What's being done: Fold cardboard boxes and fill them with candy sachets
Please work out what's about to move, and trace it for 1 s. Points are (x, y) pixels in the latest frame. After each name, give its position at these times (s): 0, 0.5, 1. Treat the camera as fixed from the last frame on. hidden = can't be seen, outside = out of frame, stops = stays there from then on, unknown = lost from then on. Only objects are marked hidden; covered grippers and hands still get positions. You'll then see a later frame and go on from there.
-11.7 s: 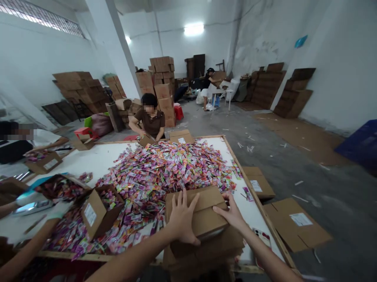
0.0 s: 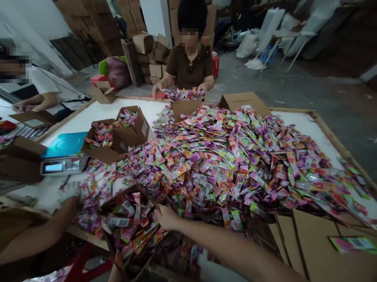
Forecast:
brown cardboard box: (131, 229) (141, 210) (150, 194)

